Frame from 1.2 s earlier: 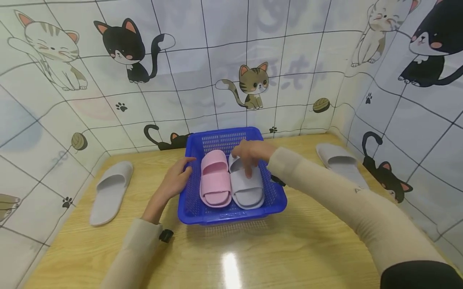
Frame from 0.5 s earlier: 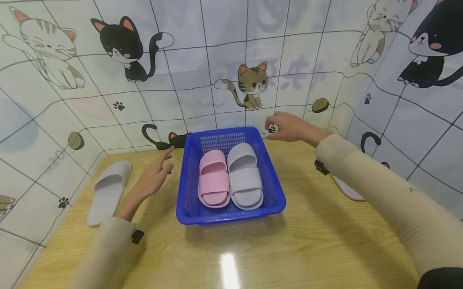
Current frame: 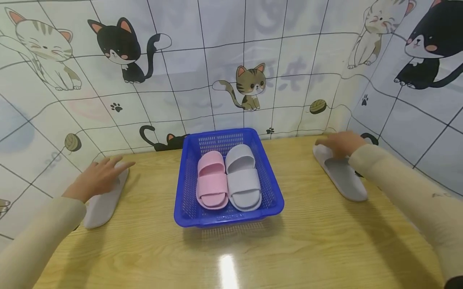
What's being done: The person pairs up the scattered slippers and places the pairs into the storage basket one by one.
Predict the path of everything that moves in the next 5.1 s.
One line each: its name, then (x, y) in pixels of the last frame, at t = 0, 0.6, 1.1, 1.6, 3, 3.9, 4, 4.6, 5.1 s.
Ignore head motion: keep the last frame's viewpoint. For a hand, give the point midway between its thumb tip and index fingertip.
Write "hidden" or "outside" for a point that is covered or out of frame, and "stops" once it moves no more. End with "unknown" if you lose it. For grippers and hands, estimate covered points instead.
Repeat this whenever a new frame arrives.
light gray ribbed slipper: (106, 201) (113, 198) (116, 198) (123, 189) (186, 139) (201, 144) (202, 144) (214, 147) (216, 147)
light gray ribbed slipper: (341, 173) (332, 178) (315, 175) (309, 175) (274, 135) (267, 138) (266, 138) (261, 139) (259, 144)
left hand: (127, 171) (124, 174) (115, 180) (115, 182) (167, 141) (183, 149) (184, 149) (196, 152) (207, 150)
right hand: (327, 148) (322, 157) (326, 158) (324, 166) (294, 131) (286, 136) (284, 136) (272, 139) (260, 143)

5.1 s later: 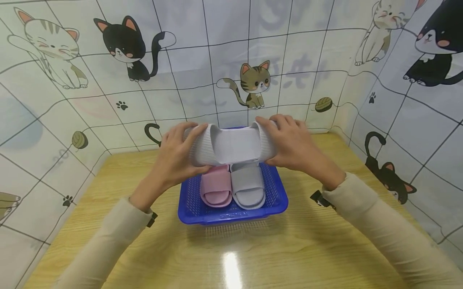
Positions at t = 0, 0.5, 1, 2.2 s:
light gray ribbed slipper: (220, 145) (220, 145) (224, 146) (222, 172)
light gray ribbed slipper: (262, 142) (257, 143) (245, 146) (222, 178)
left hand: (211, 149) (219, 149) (230, 147) (191, 158)
right hand: (264, 142) (257, 143) (245, 147) (231, 160)

